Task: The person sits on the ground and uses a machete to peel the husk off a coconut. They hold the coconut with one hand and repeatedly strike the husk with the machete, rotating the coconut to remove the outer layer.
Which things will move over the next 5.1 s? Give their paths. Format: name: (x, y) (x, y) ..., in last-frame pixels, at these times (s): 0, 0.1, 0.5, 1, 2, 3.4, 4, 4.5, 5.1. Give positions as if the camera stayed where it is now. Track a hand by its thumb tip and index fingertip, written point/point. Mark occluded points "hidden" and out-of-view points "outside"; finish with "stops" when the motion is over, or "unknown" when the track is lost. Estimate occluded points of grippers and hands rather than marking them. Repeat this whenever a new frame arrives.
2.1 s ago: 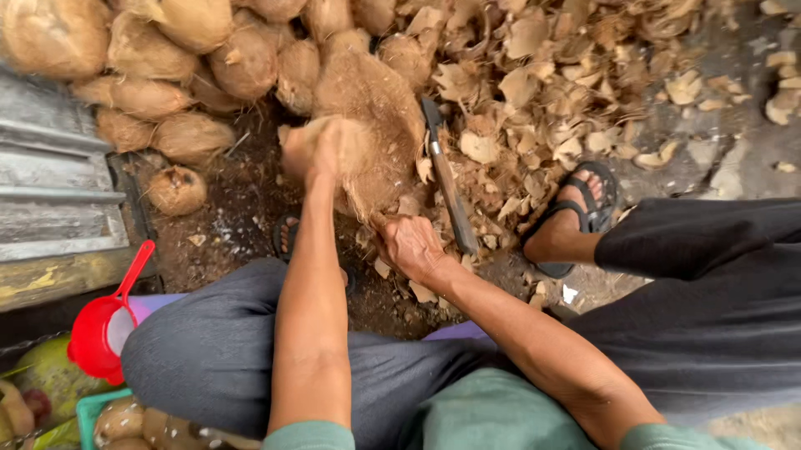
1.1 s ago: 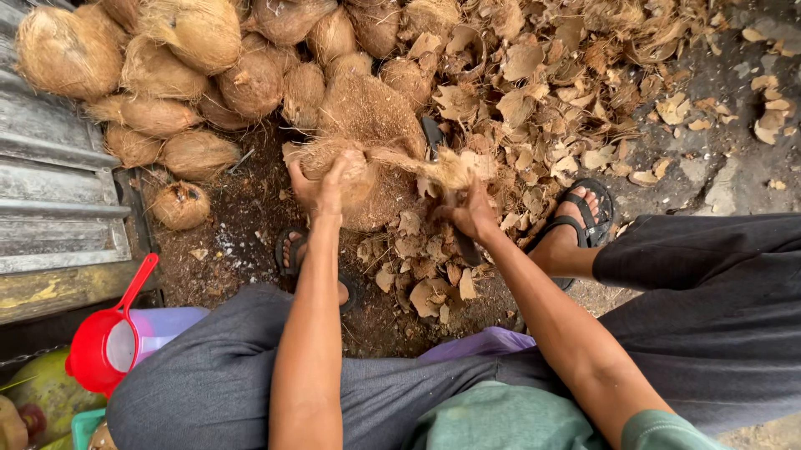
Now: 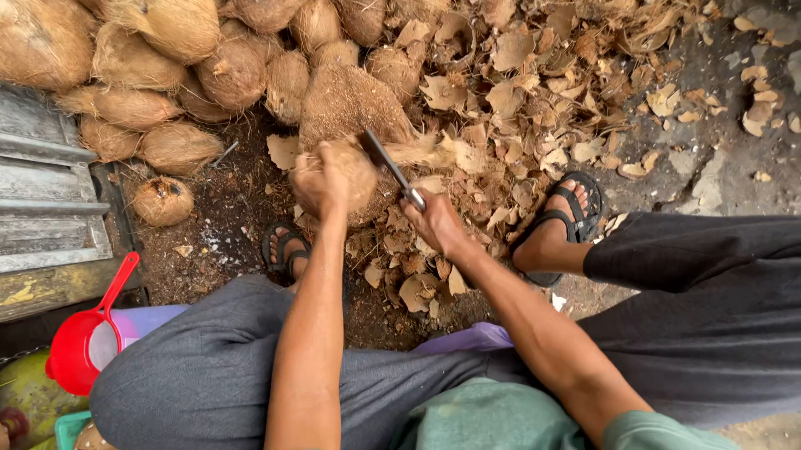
machete with wooden handle: (412, 195) (421, 190) (411, 206) (415, 195) (435, 159) (425, 171) (443, 97) stops
strip of fibrous coconut husk: (421, 153) (421, 153) (421, 153) (421, 153) (421, 153) (421, 153) (466, 146) (504, 292) hidden
left hand: (327, 144)/(320, 158) (321, 150)/(318, 159) (346, 163)/(311, 168) (323, 148)/(317, 155) (339, 149)/(328, 153) (325, 153)/(324, 161) (330, 157)/(323, 164) stops
right hand: (401, 207)/(407, 214) (410, 198)/(409, 202) (399, 223)/(412, 234) (398, 202)/(411, 223) (414, 165)/(419, 190) (401, 180)/(405, 193) (396, 195)/(408, 175) (462, 294)/(465, 289) (448, 84)/(458, 68)

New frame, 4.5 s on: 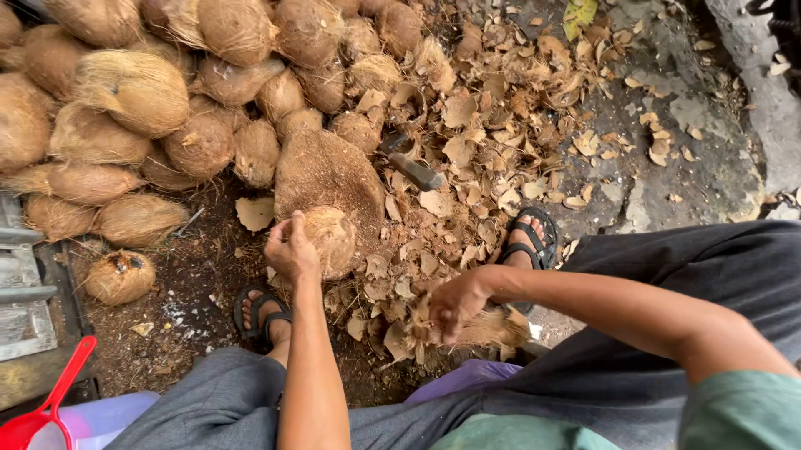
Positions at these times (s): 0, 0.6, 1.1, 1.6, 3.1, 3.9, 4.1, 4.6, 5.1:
machete with wooden handle: (403, 162) (405, 160) (408, 177) (424, 214) (389, 241) (389, 244) (394, 240) (402, 233) (401, 230)
left hand: (300, 213)/(298, 222) (304, 216)/(299, 223) (301, 221)/(301, 223) (300, 210)/(301, 216) (304, 201)/(306, 213) (309, 202)/(310, 213) (302, 204)/(307, 218) (284, 234)/(292, 240) (283, 237)/(293, 239)
right hand: (446, 336)/(447, 330) (408, 144)/(414, 130) (390, 195)/(404, 195) (415, 228)/(417, 209) (379, 242)/(382, 251) (382, 252)/(391, 263) (383, 255)/(395, 263) (384, 235)/(393, 249) (383, 226)/(393, 248)

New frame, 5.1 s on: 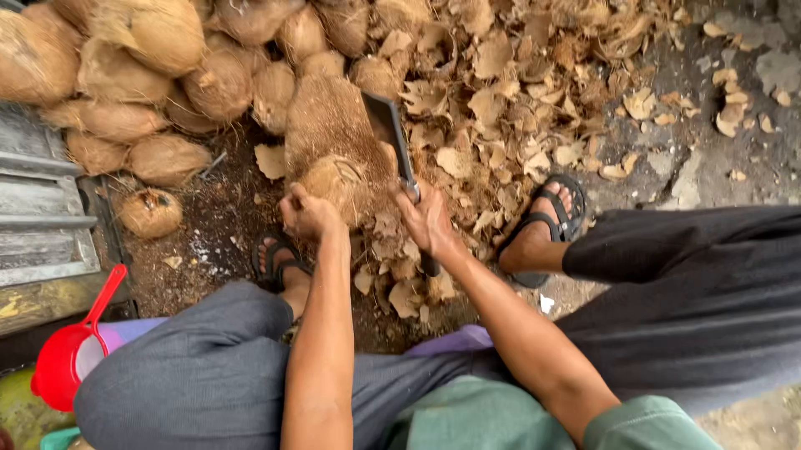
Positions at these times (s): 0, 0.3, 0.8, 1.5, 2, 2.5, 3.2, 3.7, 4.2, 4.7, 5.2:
machete with wooden handle: (409, 189) (399, 208) (404, 213) (417, 188) (411, 176) (410, 184) (409, 168) (397, 203) (414, 171) (399, 207) (410, 188)
left hand: (293, 187)/(303, 190) (307, 180)/(309, 186) (306, 177)/(308, 187) (323, 162)/(298, 172) (310, 152)/(311, 166) (316, 150)/(315, 166) (313, 155)/(307, 171) (303, 175)/(312, 183) (312, 174)/(319, 183) (318, 176)/(321, 186) (323, 179)/(302, 174)
right hand: (391, 183)/(402, 206) (393, 216)/(401, 227) (392, 220)/(397, 232) (396, 188)/(400, 205) (388, 174)/(394, 203) (383, 179)/(388, 208) (386, 174)/(393, 197) (378, 204)/(382, 219) (380, 178)/(386, 205) (384, 206)/(391, 225) (391, 188)/(399, 209)

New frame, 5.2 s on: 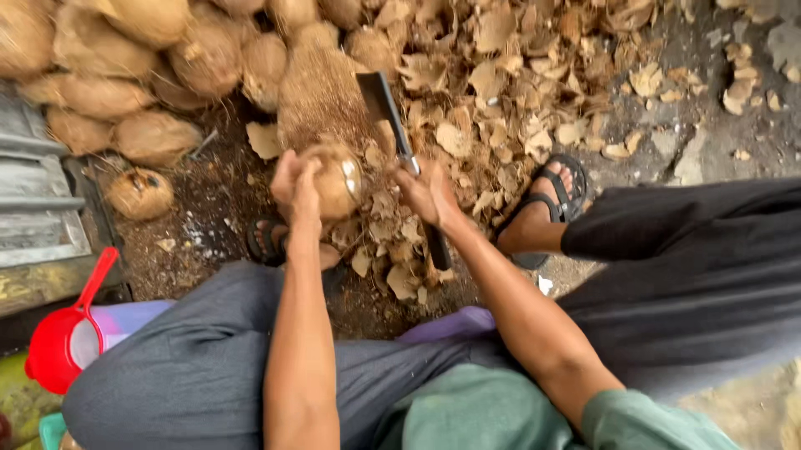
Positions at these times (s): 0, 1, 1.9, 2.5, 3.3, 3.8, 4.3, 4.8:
brown coconut: (328, 181) (332, 181) (335, 189) (333, 165) (336, 166) (325, 184) (329, 184) (327, 190)
machete with wooden handle: (409, 166) (400, 164) (392, 195) (394, 182) (394, 183) (401, 179) (391, 191) (384, 199)
left hand: (319, 156)/(298, 151) (310, 152)/(314, 161) (321, 161)/(302, 162) (316, 137)/(313, 148) (320, 135)/(312, 148) (297, 158)/(296, 164) (296, 163)/(306, 172) (297, 164)/(308, 174)
right hand: (390, 166)/(399, 188) (367, 169)/(377, 195) (372, 204)/(382, 219) (381, 176)/(386, 196) (382, 192)/(390, 208) (377, 178)/(390, 204) (369, 194)/(383, 218) (372, 205)/(381, 219)

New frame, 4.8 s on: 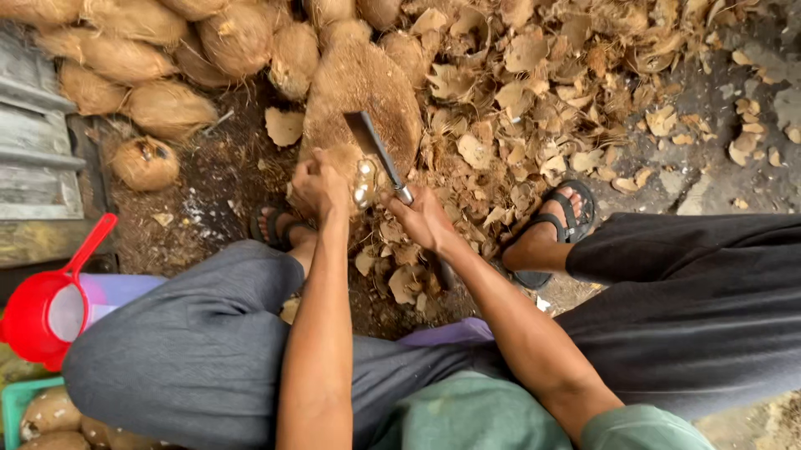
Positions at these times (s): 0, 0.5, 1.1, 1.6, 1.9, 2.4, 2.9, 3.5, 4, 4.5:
brown coconut: (342, 179) (342, 163) (343, 167) (354, 171) (351, 161) (350, 167) (342, 172) (354, 161) stops
machete with wooden handle: (404, 195) (426, 154) (426, 173) (421, 183) (412, 185) (416, 177) (413, 188) (450, 150) (438, 168) (418, 183)
left hand: (317, 148)/(325, 160) (320, 147)/(326, 157) (339, 142)/(326, 145) (341, 132)/(339, 142) (340, 131)/(338, 140) (338, 130)/(338, 142) (318, 138)/(321, 148) (340, 121)/(346, 132) stops
right hand: (392, 199)/(399, 214) (394, 165)/(404, 197) (402, 188)/(410, 207) (408, 176)/(420, 198) (398, 182)/(400, 198) (398, 175)/(402, 194) (391, 198)/(404, 207) (422, 146)/(424, 175) (414, 163)/(418, 179) (406, 180)/(410, 194)

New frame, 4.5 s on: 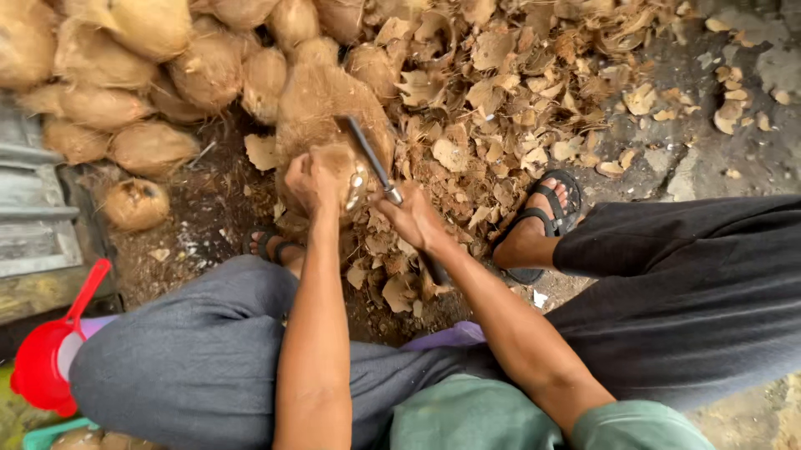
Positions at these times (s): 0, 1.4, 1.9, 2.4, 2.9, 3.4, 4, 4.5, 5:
machete with wooden handle: (393, 195) (396, 195) (390, 203) (409, 167) (403, 180) (392, 197) (413, 176) (390, 207) (423, 158)
left hand: (316, 145)/(317, 151) (321, 146)/(320, 156) (340, 162)/(289, 167) (309, 153)/(308, 159) (308, 153)/(309, 157) (322, 158)/(315, 161) (327, 157)/(310, 162) (324, 164)/(295, 176) (317, 139)/(317, 153)
right hand: (380, 194)/(386, 207) (382, 207)/(391, 217) (375, 214)/(383, 229) (384, 175)/(394, 199) (375, 186)/(381, 205) (377, 210)/(380, 220) (389, 172)/(393, 199) (380, 215)/(381, 222) (393, 161)/(401, 188)

